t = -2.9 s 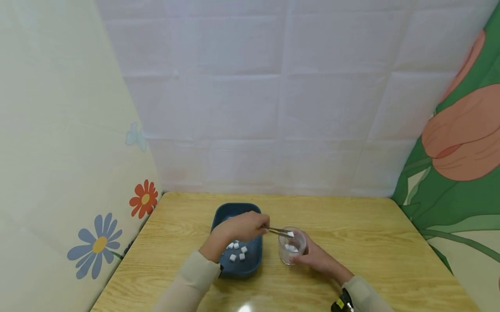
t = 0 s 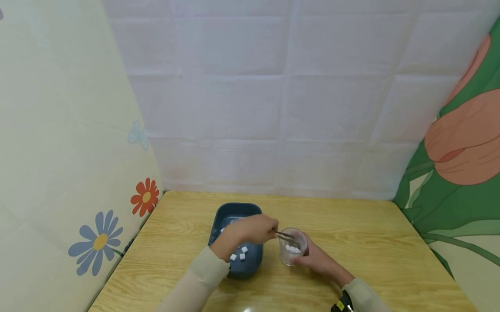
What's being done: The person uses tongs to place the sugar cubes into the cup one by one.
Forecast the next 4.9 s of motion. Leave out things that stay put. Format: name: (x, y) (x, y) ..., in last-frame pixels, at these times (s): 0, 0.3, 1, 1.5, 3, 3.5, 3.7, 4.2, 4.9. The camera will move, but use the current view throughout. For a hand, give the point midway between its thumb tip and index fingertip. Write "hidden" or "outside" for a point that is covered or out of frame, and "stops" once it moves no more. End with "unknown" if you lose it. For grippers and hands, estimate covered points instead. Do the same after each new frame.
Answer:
metal tongs: (284, 236) (279, 229) (249, 224) (240, 226) (228, 236) (229, 237) (229, 237) (229, 233) (232, 230)
white sugar cube: hidden (237, 238) (237, 238) (237, 238) (237, 238) (237, 238) (237, 238) (238, 234) (243, 230)
left hand: (278, 240) (271, 233) (241, 227) (231, 230) (223, 238) (222, 238) (222, 239) (222, 236) (226, 233)

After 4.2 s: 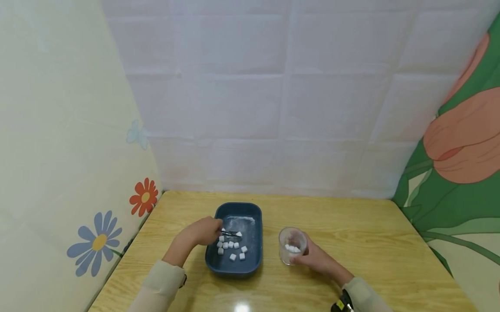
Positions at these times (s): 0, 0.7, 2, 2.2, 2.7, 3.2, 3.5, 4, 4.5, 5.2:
metal tongs: (229, 233) (233, 229) (265, 224) (270, 225) (277, 229) (282, 233) (284, 235) (285, 238) (286, 241) (286, 243)
white sugar cube: (239, 234) (244, 229) (278, 226) (283, 227) (290, 231) (295, 235) (296, 238) (296, 240) (297, 244) (295, 247)
left hand: (222, 236) (227, 233) (257, 229) (262, 230) (269, 232) (275, 236) (277, 237) (277, 240) stops

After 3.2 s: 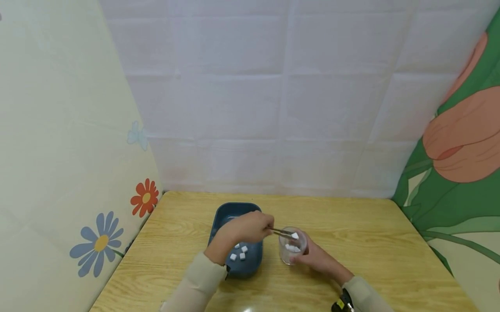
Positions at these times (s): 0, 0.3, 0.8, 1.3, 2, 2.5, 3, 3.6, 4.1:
metal tongs: (282, 232) (284, 235) (285, 237) (286, 241) (286, 242) (286, 244) (281, 232) (250, 217) (231, 224)
white sugar cube: (295, 235) (296, 237) (296, 240) (296, 244) (295, 247) (295, 249) hidden hidden hidden
left hand: (275, 236) (277, 237) (277, 239) (279, 242) (279, 242) (277, 242) (272, 234) (242, 220) (223, 227)

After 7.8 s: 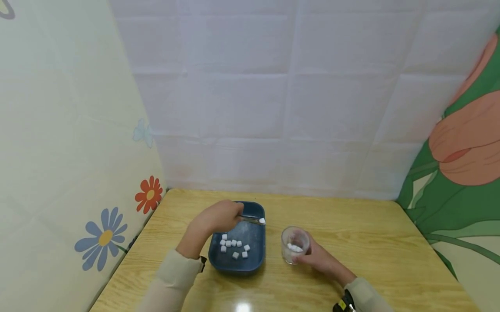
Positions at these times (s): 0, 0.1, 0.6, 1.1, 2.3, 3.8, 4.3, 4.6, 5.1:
metal tongs: (250, 218) (252, 219) (267, 222) (280, 229) (290, 242) (228, 220) (222, 224) stops
white sugar cube: (262, 221) (264, 220) (279, 224) (292, 233) (299, 248) hidden hidden hidden hidden
left hand: (243, 223) (245, 223) (259, 226) (274, 232) (280, 239) (221, 226) (213, 229) stops

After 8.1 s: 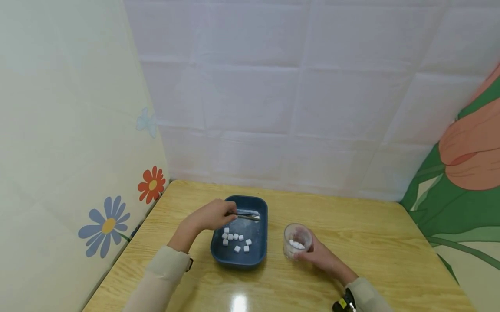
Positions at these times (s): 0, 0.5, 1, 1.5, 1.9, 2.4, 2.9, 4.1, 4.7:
metal tongs: (246, 216) (261, 215) (266, 220) (254, 222) (239, 229) (240, 234) (241, 235) (243, 237) (250, 226)
white sugar cube: (257, 217) (273, 218) (268, 262) stops
white sugar cube: (248, 242) (248, 242) (248, 242) (248, 242) (248, 242) (248, 242) (248, 242) (251, 241) (260, 230)
left hand: (239, 221) (253, 219) (258, 222) (247, 225) (231, 232) (230, 236) (232, 238) (235, 240) (241, 228)

